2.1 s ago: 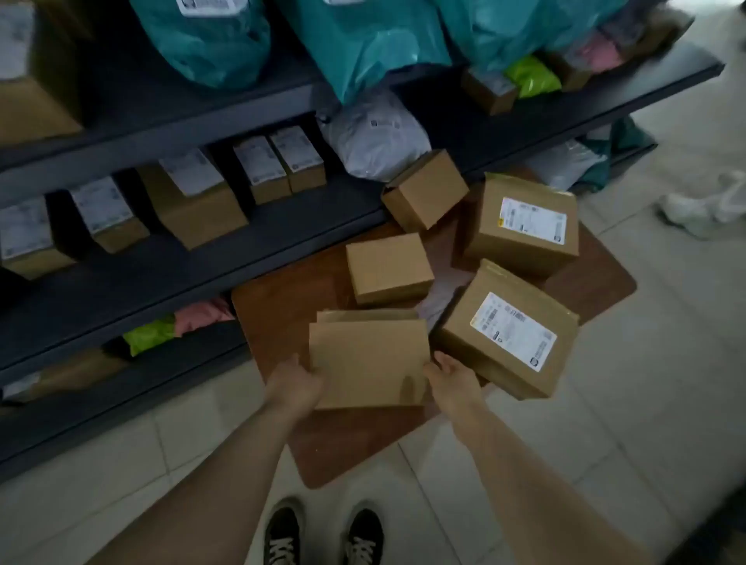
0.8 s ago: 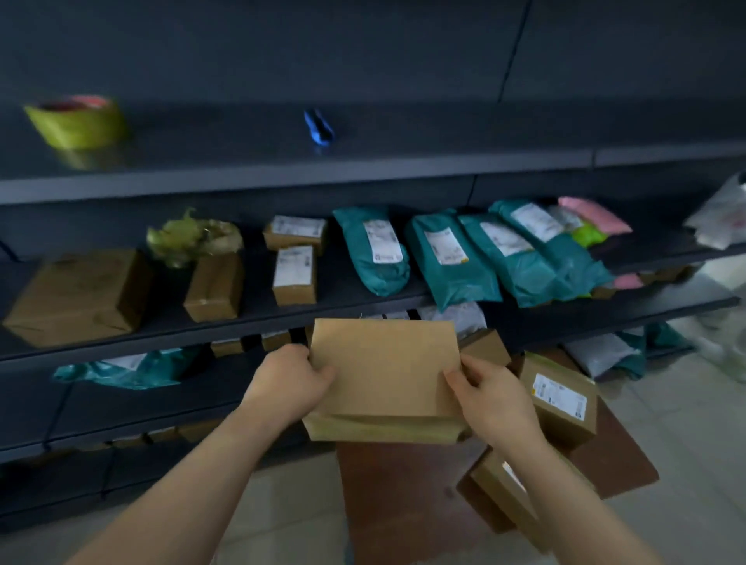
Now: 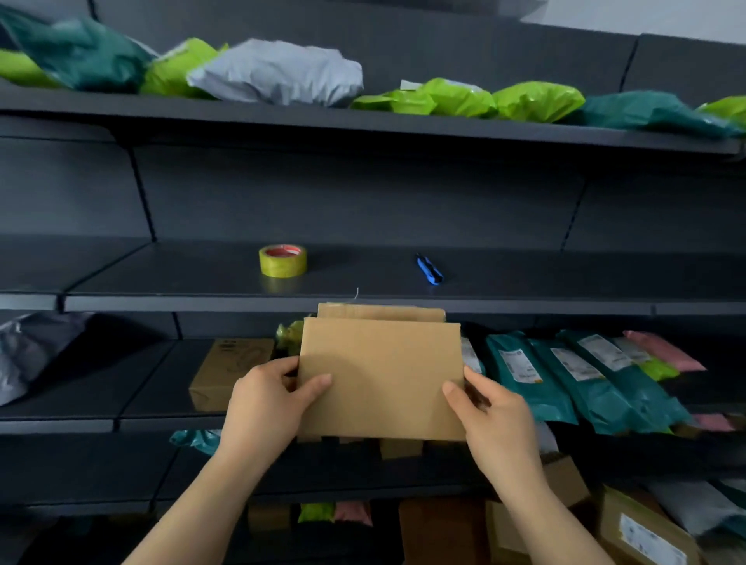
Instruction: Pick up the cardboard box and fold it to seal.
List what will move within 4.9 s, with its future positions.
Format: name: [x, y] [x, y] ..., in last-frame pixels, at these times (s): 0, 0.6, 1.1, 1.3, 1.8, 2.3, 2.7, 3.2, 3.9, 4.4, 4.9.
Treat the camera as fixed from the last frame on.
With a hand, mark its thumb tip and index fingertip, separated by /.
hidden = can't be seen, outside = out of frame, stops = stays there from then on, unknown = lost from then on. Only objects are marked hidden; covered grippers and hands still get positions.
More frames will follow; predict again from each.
plain brown cardboard box: [381, 375] [275, 374] [260, 325] [264, 318] [247, 298] [239, 300] [226, 276] [196, 263] [192, 258] [196, 259] [205, 268]
left hand: [330, 371]/[302, 346] [182, 325]/[195, 364] [193, 298]/[193, 294] [218, 310]/[204, 293] [188, 283]/[194, 278] [175, 262]/[169, 287] [163, 234]/[147, 239] [137, 220]/[136, 224] [156, 216]/[171, 216] [142, 217]/[148, 216] [175, 224]/[173, 224]
right hand: [446, 383]/[456, 359] [357, 339]/[349, 370] [339, 289]/[357, 273] [344, 281]/[337, 282] [319, 274]/[313, 275] [292, 280]/[302, 256] [275, 243]/[285, 223] [242, 222]/[251, 214] [239, 219]/[233, 211] [242, 222]/[236, 214] [238, 229]/[236, 229]

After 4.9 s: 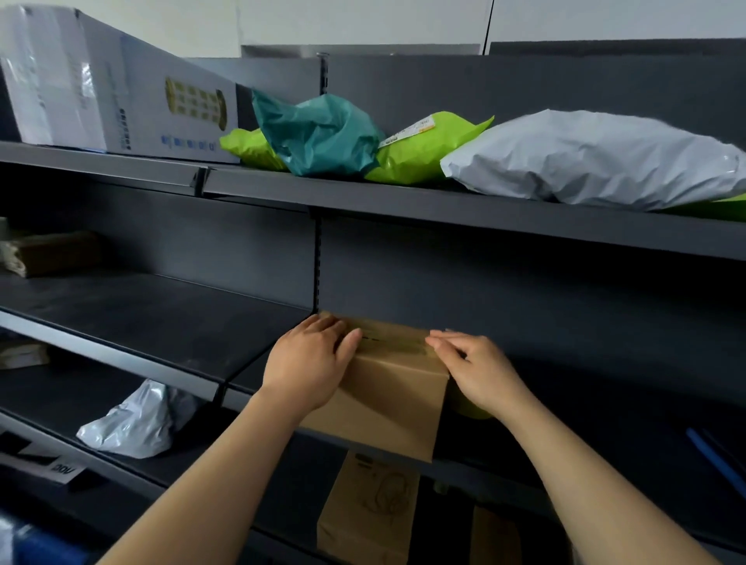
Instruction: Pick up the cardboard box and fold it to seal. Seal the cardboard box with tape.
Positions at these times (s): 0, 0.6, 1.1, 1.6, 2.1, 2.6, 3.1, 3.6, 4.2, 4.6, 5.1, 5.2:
plain brown cardboard box: [378, 390] [378, 360] [370, 357] stops
roll of yellowish packing tape: [469, 402] [467, 374] [469, 374] [525, 410] [590, 423] [608, 428] [615, 424] [625, 424] [622, 413] [643, 436] [621, 415] [623, 413]
left hand: [354, 330]/[345, 317] [357, 308]/[352, 297] [395, 340]/[386, 329] [473, 401]/[474, 378] [551, 420]/[515, 366] [562, 403]/[573, 385] [544, 378]/[553, 387] [567, 388]/[556, 395] [531, 396]/[542, 372] [575, 399]/[583, 392] [548, 348]/[548, 347] [545, 350]/[541, 341]
right hand: [430, 344]/[422, 337] [479, 367]/[469, 350] [481, 374]/[473, 370] [513, 392]/[509, 396] [583, 416]/[564, 386] [574, 434]/[560, 382] [586, 434]/[567, 387] [593, 426]/[571, 387] [597, 405]/[581, 379] [614, 396]/[580, 377] [609, 371]/[594, 379] [599, 402]/[580, 390]

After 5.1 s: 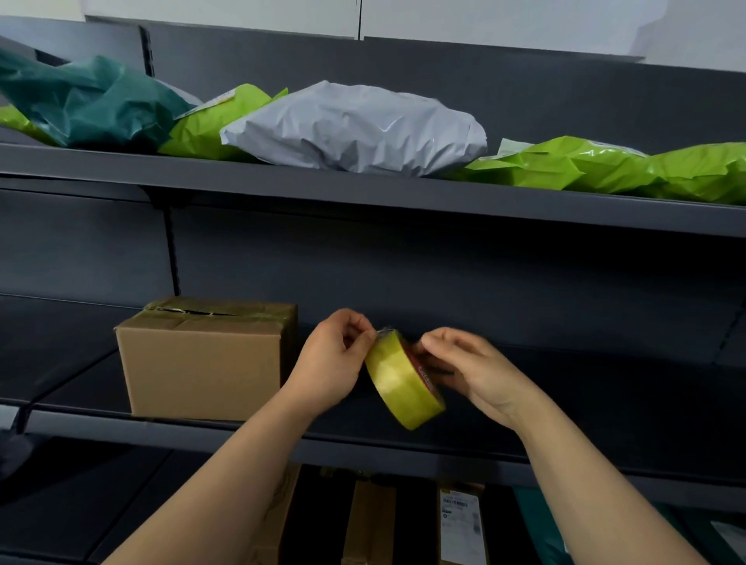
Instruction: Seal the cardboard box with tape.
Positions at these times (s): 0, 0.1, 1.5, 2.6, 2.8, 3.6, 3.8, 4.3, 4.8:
roll of yellowish packing tape: [404, 379] [408, 376] [446, 366] [208, 273] [212, 281] [196, 281] [197, 282] [198, 283] [177, 278]
left hand: [373, 329]/[373, 327] [373, 331]/[371, 323] [354, 314]/[355, 327] [99, 254]/[106, 275] [116, 272]/[116, 289] [144, 317]/[132, 330] [147, 319]/[144, 333] [146, 321]/[149, 327] [144, 345]/[179, 293]
right hand: [415, 343]/[411, 352] [402, 371]/[398, 363] [450, 365]/[446, 329] [186, 260]/[192, 231] [187, 262]/[192, 240] [161, 256]/[176, 242] [157, 257]/[172, 242] stops

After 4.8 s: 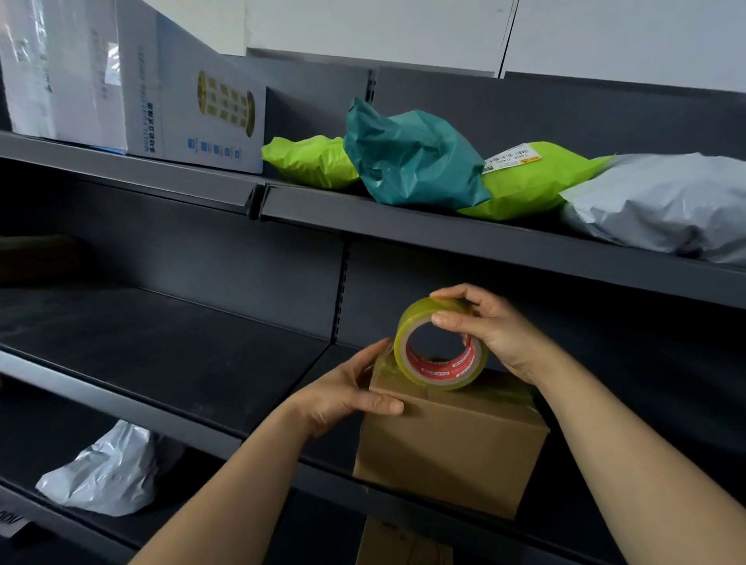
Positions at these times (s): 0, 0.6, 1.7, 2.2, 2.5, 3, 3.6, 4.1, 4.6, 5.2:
plain brown cardboard box: [450, 436] [453, 436] [468, 437] [466, 436] [465, 437] [457, 431] [459, 431] [461, 434] [477, 437] [472, 435]
roll of yellowish packing tape: [441, 344] [467, 348] [546, 368] [573, 371] [610, 382] [637, 435] [611, 474] stops
left hand: [404, 415]/[398, 345] [402, 418]/[400, 349] [417, 424]/[413, 354] [417, 426]/[412, 354] [411, 425]/[407, 354] [407, 428]/[403, 352] [411, 428]/[407, 354] [454, 381]/[437, 352] [527, 403]/[491, 363] [559, 463]/[544, 367]
right hand: [433, 317]/[427, 297] [463, 325]/[466, 307] [532, 349]/[530, 327] [554, 357]/[547, 328] [603, 364]/[586, 335] [621, 417]/[602, 387] [599, 455]/[581, 422] [599, 461]/[582, 424] [594, 461]/[584, 430] [594, 460]/[583, 423]

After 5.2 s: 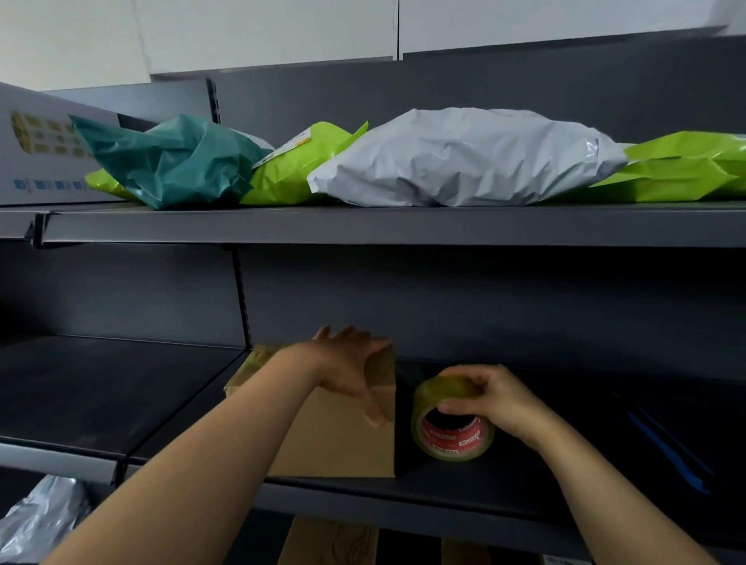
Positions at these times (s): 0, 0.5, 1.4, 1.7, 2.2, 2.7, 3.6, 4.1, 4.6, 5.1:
plain brown cardboard box: [317, 410] [349, 375] [264, 391] [250, 390] [235, 397] [243, 403] [295, 375] [266, 401] [263, 423] [271, 424]
roll of yellowish packing tape: [452, 418] [476, 333] [408, 359] [389, 371] [363, 381] [360, 383] [371, 331] [362, 344] [388, 363] [400, 393]
left hand: [388, 418]/[394, 332] [383, 362]/[374, 269] [243, 374]/[273, 292] [215, 380]/[252, 298] [201, 370]/[213, 298] [260, 314]/[289, 306] [310, 354]/[316, 263] [225, 370]/[247, 302] [191, 406]/[230, 344] [197, 407]/[235, 347]
right hand: [437, 409]/[434, 377] [499, 328]/[485, 291] [397, 351]/[404, 315] [373, 359]/[381, 329] [344, 365]/[351, 339] [339, 363]/[340, 338] [386, 326]/[393, 299] [362, 340]/[363, 312] [363, 365]/[388, 331] [372, 381]/[389, 359]

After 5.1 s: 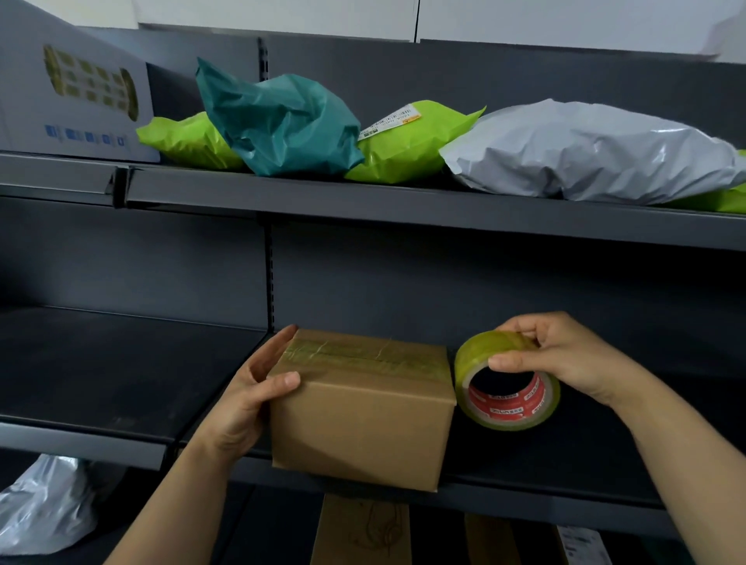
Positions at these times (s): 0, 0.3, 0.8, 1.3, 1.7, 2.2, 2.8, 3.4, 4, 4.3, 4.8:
plain brown cardboard box: [362, 409] [362, 409] [365, 408] [378, 408] [379, 403] [423, 360] [381, 373] [337, 380] [347, 377] [355, 374] [409, 365]
roll of yellowish packing tape: [506, 381] [502, 400] [498, 410] [508, 409] [508, 412] [574, 336] [536, 349] [447, 364] [436, 378] [437, 384] [471, 389]
left hand: [304, 390]/[305, 329] [306, 385]/[305, 326] [310, 350]/[342, 338] [435, 380]/[434, 351] [470, 431]/[470, 339] [481, 345]/[442, 251] [398, 342]/[370, 260] [311, 334]/[315, 280] [367, 304]/[371, 284] [360, 295]/[371, 285] [413, 310]/[408, 289]
right hand: [484, 368]/[480, 347] [481, 384]/[477, 366] [485, 396]/[472, 375] [489, 393]/[477, 372] [492, 397]/[483, 373] [601, 331]/[564, 296] [537, 339]/[521, 309] [446, 350]/[433, 330] [426, 353]/[425, 338] [438, 350]/[422, 338] [465, 369]/[454, 345]

